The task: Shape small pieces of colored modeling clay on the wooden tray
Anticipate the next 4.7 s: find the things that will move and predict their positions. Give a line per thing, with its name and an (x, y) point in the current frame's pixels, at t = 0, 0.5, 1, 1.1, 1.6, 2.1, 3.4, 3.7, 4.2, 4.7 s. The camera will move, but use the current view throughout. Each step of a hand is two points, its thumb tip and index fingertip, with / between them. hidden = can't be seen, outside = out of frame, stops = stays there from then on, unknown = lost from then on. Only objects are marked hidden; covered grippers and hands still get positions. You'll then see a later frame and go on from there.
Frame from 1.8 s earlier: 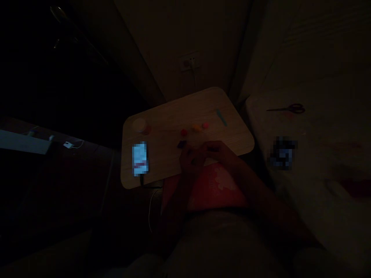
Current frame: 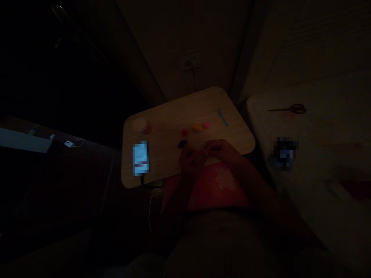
teal plastic clay knife: (223, 118) (223, 118) (223, 118) (223, 118) (223, 118) (223, 118) (218, 118) (226, 117) (212, 146) (209, 148)
right hand: (204, 155)/(206, 155) (206, 154)/(205, 154) (207, 153)/(205, 153) (207, 154)/(204, 153) (207, 153)/(204, 152) (205, 148)/(206, 150) (224, 121)/(226, 122) (230, 121)/(229, 119) (214, 141)/(217, 144) (208, 145)/(210, 143)

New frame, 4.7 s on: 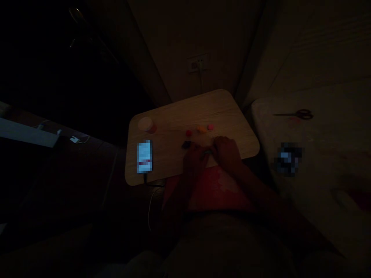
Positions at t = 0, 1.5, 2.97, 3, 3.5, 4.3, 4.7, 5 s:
right hand: (211, 146)/(214, 145) (210, 145)/(212, 145) (212, 152)/(211, 152) (212, 152)/(211, 152) (218, 153)/(215, 153) (215, 157)/(214, 157) stops

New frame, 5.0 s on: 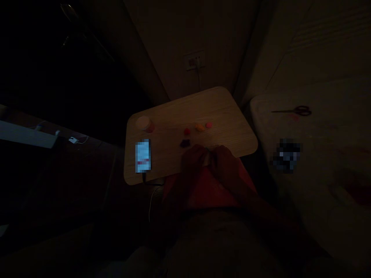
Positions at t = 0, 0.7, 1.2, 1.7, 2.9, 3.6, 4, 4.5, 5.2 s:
left hand: (206, 153)/(207, 154) (201, 155)/(208, 153) (199, 157)/(207, 153) (196, 160)/(206, 151) (204, 154)/(205, 151) (203, 153)/(205, 151) (199, 156)/(205, 152) (198, 156)/(206, 151) (203, 153)/(200, 151)

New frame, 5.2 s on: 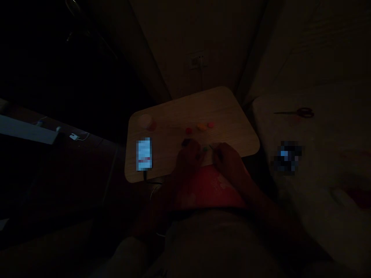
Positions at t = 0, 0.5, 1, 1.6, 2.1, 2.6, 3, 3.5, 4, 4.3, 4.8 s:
left hand: (205, 152)/(202, 150) (205, 150)/(206, 149) (205, 151)/(208, 150) (205, 151)/(207, 149) (205, 151)/(207, 150) (204, 150)/(206, 151) (207, 151)/(204, 147) (203, 152)/(204, 145) (203, 151)/(205, 147) (205, 150)/(207, 144) (205, 151)/(205, 141)
right hand: (216, 153)/(216, 155) (214, 152)/(213, 156) (210, 154)/(207, 157) (212, 154)/(210, 156) (212, 153)/(211, 155) (212, 153)/(211, 155) (217, 151)/(217, 150) (214, 145)/(213, 146) (210, 144)/(212, 146) stops

